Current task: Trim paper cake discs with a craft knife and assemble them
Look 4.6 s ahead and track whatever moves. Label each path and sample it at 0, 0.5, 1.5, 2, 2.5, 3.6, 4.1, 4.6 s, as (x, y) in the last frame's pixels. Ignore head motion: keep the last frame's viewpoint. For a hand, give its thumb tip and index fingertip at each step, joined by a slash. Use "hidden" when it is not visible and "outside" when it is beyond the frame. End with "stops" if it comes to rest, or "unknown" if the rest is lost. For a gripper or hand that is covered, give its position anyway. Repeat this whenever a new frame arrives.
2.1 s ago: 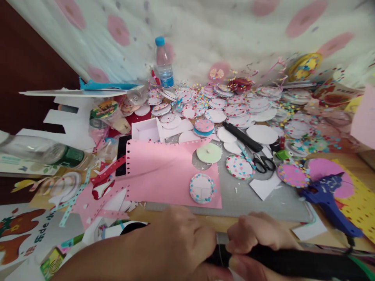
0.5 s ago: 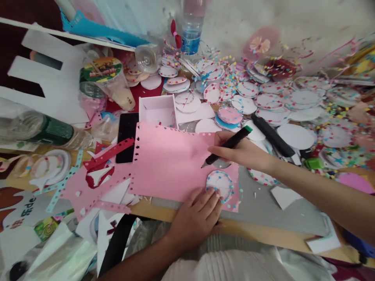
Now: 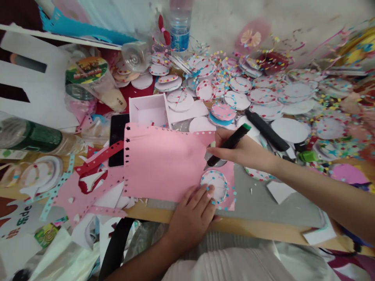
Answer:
black craft knife with green end: (229, 144) (207, 156) (241, 153) (261, 178) (270, 197) outside (200, 162) (192, 168)
right hand: (207, 152)/(223, 151) (200, 163)/(209, 159) (222, 157)/(236, 157) (237, 173)/(250, 181) (247, 185)/(256, 195) (299, 176)/(302, 175) (193, 171)/(207, 169) (190, 177)/(200, 175)

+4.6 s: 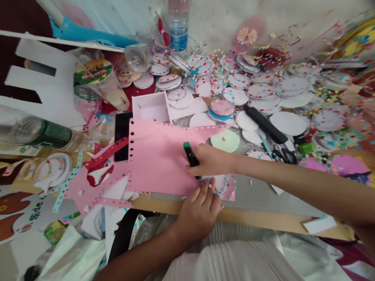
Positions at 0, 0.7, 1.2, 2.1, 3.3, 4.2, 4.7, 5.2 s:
black craft knife with green end: (192, 160) (195, 149) (204, 146) (231, 246) (246, 237) (265, 221) (288, 228) (341, 244)
small black knife cap: hidden hidden hidden hidden hidden hidden (213, 199) (204, 194)
left hand: (221, 204)/(216, 192) (221, 204)/(216, 192) (222, 205)/(216, 190) (234, 188)/(217, 191) (233, 194)/(215, 193) (221, 206)/(219, 186) (222, 203)/(224, 184) (211, 201)/(210, 199)
right hand: (191, 169)/(200, 166) (193, 158)/(202, 156) (197, 155)/(208, 153) (213, 213)/(218, 222) (226, 209)/(232, 223) (236, 194)/(243, 205) (252, 196)/(256, 203) (305, 216)/(290, 215)

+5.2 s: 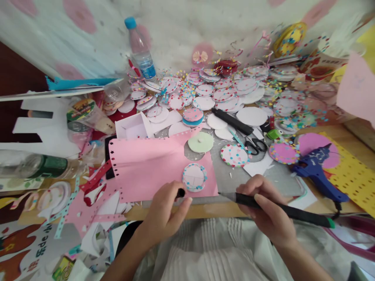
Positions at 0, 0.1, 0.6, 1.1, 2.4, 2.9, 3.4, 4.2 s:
black craft knife with green end: (280, 209) (268, 209) outside outside (267, 187) (255, 194) (239, 211) (276, 101)
small black knife cap: (180, 193) (192, 201) (208, 271) outside (235, 187) hidden hidden hidden
white paper cake disc with blue and pink dots: (195, 177) (195, 177) (195, 177) (195, 177) (143, 181) (143, 191) (134, 129) hidden
left hand: (187, 197)/(187, 196) (197, 205)/(200, 200) (224, 279)/(215, 261) outside/(223, 278) (98, 181)/(108, 193) (105, 171)/(108, 192) (97, 98)/(107, 119) (145, 59)/(145, 71)
right hand: (255, 193)/(246, 196) (246, 196)/(242, 202) (238, 260)/(235, 268) outside (240, 179)/(241, 177) (265, 181)/(260, 200) (222, 214)/(225, 219) (245, 115)/(245, 118)

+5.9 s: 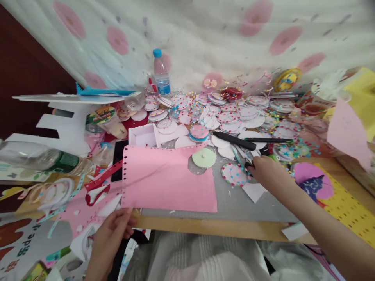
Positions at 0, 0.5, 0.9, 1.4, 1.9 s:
pink paper sheet with punched edge: (168, 179) (176, 179) (158, 179) (194, 150) (189, 154)
black-handled scissors: (247, 162) (250, 165) (241, 176) (227, 193) (202, 190)
left hand: (134, 209)/(132, 212) (155, 197)/(155, 202) (132, 198)/(132, 220) (172, 182)/(172, 180) (113, 167)/(114, 162)

